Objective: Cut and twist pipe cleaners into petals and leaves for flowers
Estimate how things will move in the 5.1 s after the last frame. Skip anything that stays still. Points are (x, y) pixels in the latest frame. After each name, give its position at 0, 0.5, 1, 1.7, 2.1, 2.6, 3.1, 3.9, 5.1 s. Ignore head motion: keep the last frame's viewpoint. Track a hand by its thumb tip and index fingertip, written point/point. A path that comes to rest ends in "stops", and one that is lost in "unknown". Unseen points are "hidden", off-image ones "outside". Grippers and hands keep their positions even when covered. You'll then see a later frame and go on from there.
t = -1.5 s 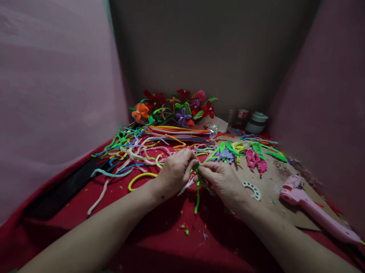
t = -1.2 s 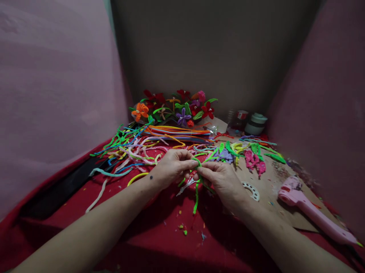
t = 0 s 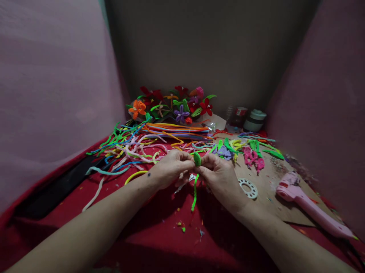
left hand: (195, 168)/(194, 171) (192, 169)/(195, 167) (195, 166)/(196, 164) (195, 167)/(195, 166) (196, 169)/(197, 163) (194, 166)/(197, 165) (199, 162)/(192, 167) (196, 164)/(193, 167) (209, 171)/(206, 171)
right hand: (196, 166)/(197, 167) (196, 169)/(199, 172) (197, 168)/(198, 172) (198, 165)/(197, 168) (199, 168)/(201, 174) (196, 165)/(196, 173) (192, 172)/(199, 178) (191, 174)/(196, 180) (202, 158)/(207, 162)

